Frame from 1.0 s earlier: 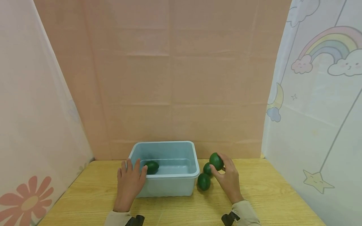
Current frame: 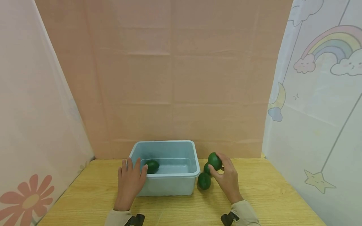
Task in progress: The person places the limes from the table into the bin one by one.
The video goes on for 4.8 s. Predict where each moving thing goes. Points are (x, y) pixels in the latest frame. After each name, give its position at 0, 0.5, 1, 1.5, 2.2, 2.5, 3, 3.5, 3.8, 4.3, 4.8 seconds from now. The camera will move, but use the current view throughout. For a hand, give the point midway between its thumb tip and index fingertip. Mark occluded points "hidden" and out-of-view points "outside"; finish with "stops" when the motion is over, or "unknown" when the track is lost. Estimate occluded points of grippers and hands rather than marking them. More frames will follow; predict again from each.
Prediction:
dark green lime: (215, 161) (214, 161) (213, 161) (212, 162) (210, 162) (210, 162) (208, 162) (206, 162) (206, 161) (204, 161) (201, 160)
right hand: (216, 162) (216, 162) (215, 162) (213, 162) (212, 163) (211, 163) (209, 164) (207, 163) (209, 163) (207, 162) (204, 163)

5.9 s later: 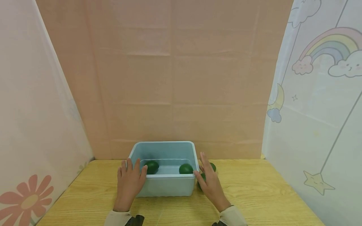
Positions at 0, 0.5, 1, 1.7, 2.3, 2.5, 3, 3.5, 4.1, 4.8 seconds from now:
right hand: (201, 164) (201, 164) (203, 164) (205, 164) (208, 164) (208, 164) (210, 163) (209, 164) (209, 165) (208, 169)

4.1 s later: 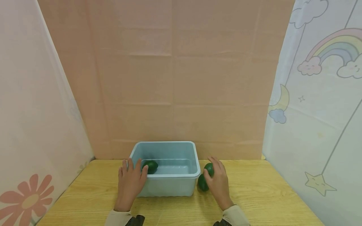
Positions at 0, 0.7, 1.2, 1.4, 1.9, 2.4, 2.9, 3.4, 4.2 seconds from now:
right hand: (210, 166) (209, 169) (207, 172) (206, 174) (206, 176) (206, 178) (206, 179) (205, 180) (204, 181)

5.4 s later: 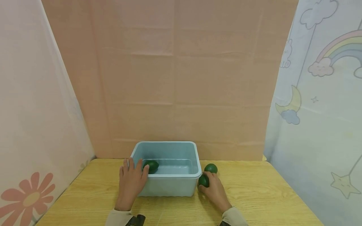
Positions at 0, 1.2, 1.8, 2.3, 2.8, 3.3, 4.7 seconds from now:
dark green lime: (204, 180) (204, 179) (205, 178) (205, 177) (205, 177) (206, 176) (206, 173)
right hand: (205, 182) (205, 180) (205, 178) (205, 178) (205, 177) (206, 175) (208, 172)

